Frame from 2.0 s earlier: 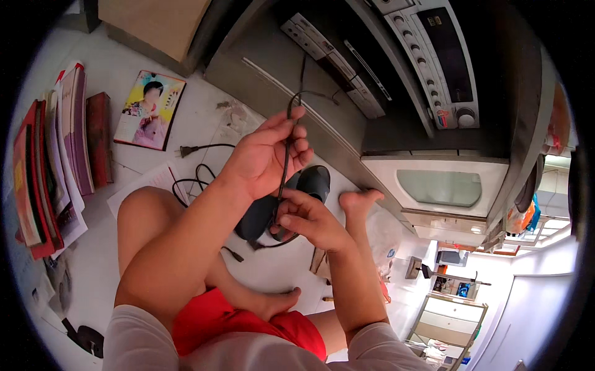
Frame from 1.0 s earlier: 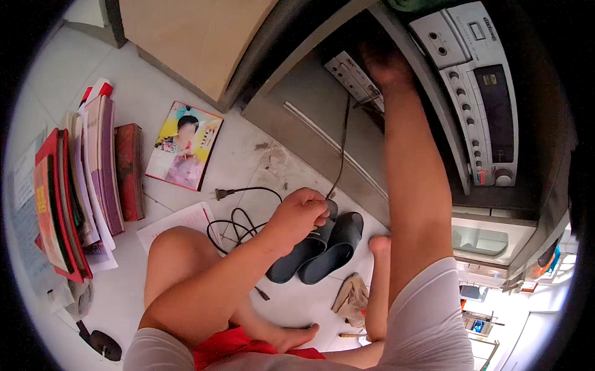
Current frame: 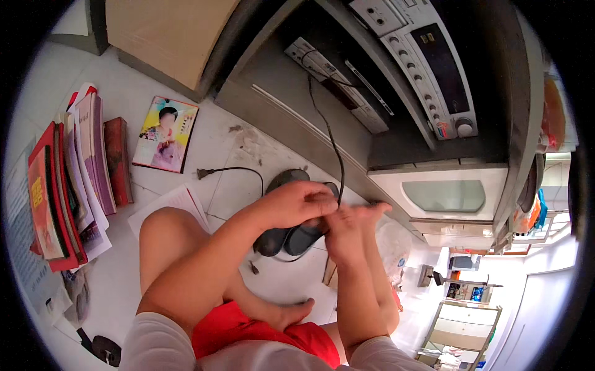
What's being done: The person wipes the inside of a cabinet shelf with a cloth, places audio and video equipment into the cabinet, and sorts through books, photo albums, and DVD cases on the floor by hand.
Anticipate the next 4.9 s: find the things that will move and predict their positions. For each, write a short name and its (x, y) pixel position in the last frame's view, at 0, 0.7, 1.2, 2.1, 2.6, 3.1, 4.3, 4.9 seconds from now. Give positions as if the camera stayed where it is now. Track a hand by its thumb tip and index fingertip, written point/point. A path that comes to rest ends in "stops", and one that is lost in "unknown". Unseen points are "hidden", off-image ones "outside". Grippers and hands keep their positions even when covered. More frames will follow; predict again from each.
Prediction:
black disc player cord: (341, 181) (355, 222) (339, 222) (340, 152) (276, 68) (303, 53) (276, 59) (276, 59)
short black two-prong power cable: (237, 168) (237, 168) (237, 168) (237, 168) (237, 168) (237, 168) (237, 168) (275, 230)
left hand: (326, 207)/(326, 199) (329, 235)/(320, 238) (308, 164)/(318, 173) (310, 182)/(312, 175) (274, 162)/(268, 149) (288, 178)/(287, 175) (281, 201)/(278, 195) (266, 234)/(261, 233)
right hand: (320, 205)/(311, 204) (367, 193)/(362, 187) (387, 194)/(381, 184) (328, 162)/(333, 166) (299, 31)/(295, 33) (301, 4)/(301, 2) (284, 94)/(298, 79) (279, 257)/(288, 253)

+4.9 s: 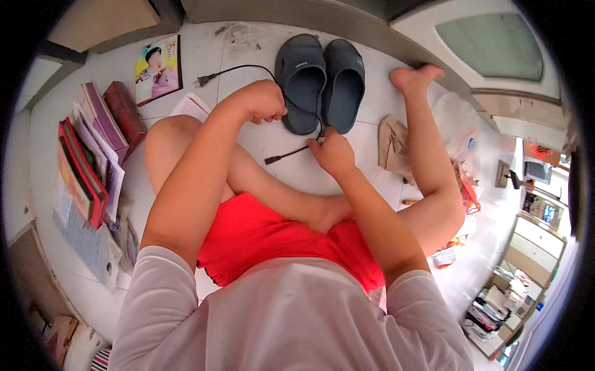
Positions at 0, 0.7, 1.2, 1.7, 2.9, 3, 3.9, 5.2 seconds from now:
short black two-prong power cable: (302, 111) (302, 93) (345, 120) (340, 122) (283, 172) (340, 153) (270, 207) (349, 212)
left hand: (282, 112)/(278, 113) (326, 113)/(315, 101) (375, 137)/(378, 119) (352, 85)/(354, 93) (245, 155)/(244, 140) (298, 150)/(294, 138) (284, 193)/(287, 174) (316, 146)/(311, 135)
right hand: (313, 139)/(325, 135) (347, 124)/(341, 124) (353, 127)/(346, 129) (366, 145)/(355, 129) (340, 152)/(329, 156) (341, 170)/(330, 171) (287, 205)/(283, 200) (359, 174)/(352, 182)

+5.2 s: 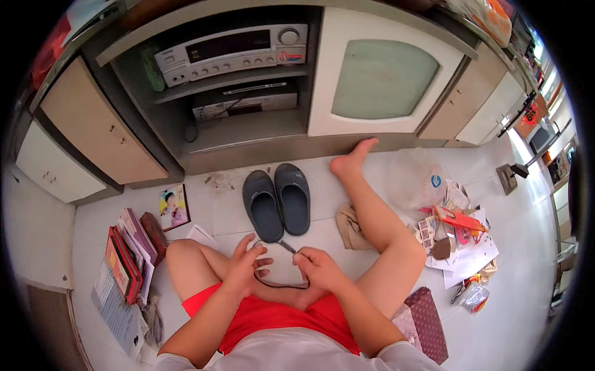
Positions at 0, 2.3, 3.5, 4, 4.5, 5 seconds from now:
short black two-prong power cable: (284, 278) outside (208, 370) stops
left hand: (255, 241)/(258, 237) (181, 355)/(181, 356) (216, 361)/(206, 368) (134, 297)/(120, 294) (139, 273)/(115, 267) (119, 267)/(122, 264)
right hand: (297, 254)/(297, 262) (201, 296)/(200, 285) (243, 221)/(247, 222) (273, 216)/(277, 217) (264, 221)/(269, 223) (255, 224)/(262, 225)

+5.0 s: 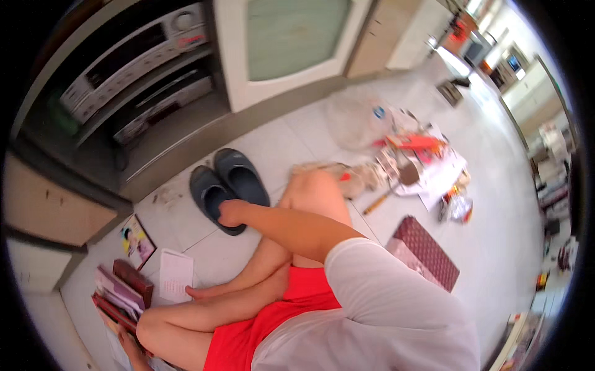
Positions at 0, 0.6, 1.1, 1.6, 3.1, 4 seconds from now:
large red album: (113, 313) (113, 311) (113, 316) (128, 313) (208, 207) (207, 206)
orange double-happiness DVD case: (106, 318) (106, 314) (114, 318) (122, 321) (203, 205) (207, 209)
red 'Love' portrait photo: (133, 356) (133, 356) (133, 356) (133, 356) (133, 356) (146, 352)
left hand: (118, 321)/(120, 317) (116, 325)/(138, 329) (119, 334)/(139, 333) (122, 327)/(129, 324) (121, 282)/(114, 276) (147, 352)/(147, 351)
right hand: (222, 217)/(229, 215) (227, 219)/(230, 213) (222, 224)/(227, 219) (233, 212)/(238, 209) (220, 203)/(221, 192) (224, 209)/(223, 195)

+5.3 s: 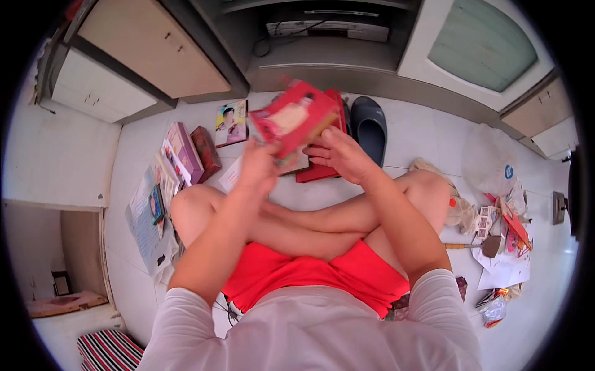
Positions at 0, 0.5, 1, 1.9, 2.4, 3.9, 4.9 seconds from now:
red 'Love' portrait photo: (290, 118) (335, 126) (323, 133) (279, 128) (292, 139) (373, 108) (377, 114)
laminated baby photo: hidden hidden (334, 94) (325, 117) (270, 118) hidden hidden
green-framed child portrait: (157, 204) (157, 204) (157, 204) (157, 204) (157, 204) (156, 203) (146, 193)
left hand: (279, 140)/(274, 128) (303, 125)/(291, 116) (307, 132)/(309, 131) (260, 135)/(273, 130) (277, 135)/(292, 133) (147, 210)/(141, 209) (143, 197)/(146, 196)
right hand: (324, 128)/(312, 127) (338, 121)/(333, 119) (345, 113)/(332, 110) (355, 113)/(350, 111) (336, 119)/(324, 114) (385, 105)/(385, 118) (389, 115)/(394, 118)

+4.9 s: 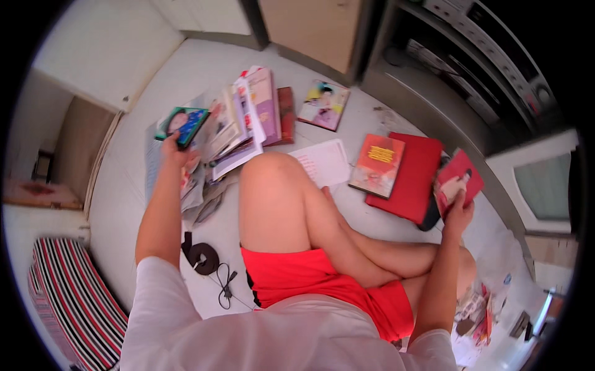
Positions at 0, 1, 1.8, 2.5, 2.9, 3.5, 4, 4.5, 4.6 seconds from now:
green-framed child portrait: (182, 126) (414, 174) (428, 185) (423, 190) (414, 200) (391, 174) (399, 194) (412, 166) (414, 158)
left hand: (177, 128)/(180, 128) (410, 178)/(407, 158) (418, 191)/(417, 170) (410, 186)/(407, 180) (399, 203)/(401, 200) (372, 176)/(381, 182) (386, 185)/(387, 190) (401, 154)/(399, 160) (398, 147)/(402, 155)
right hand: (463, 188)/(462, 190) (444, 186)/(431, 182) (448, 188)/(436, 175) (452, 176)/(441, 170) (441, 208)/(425, 200) (412, 192)/(415, 196) (408, 207)/(407, 207) (420, 174)/(417, 175) (422, 168)/(419, 169)

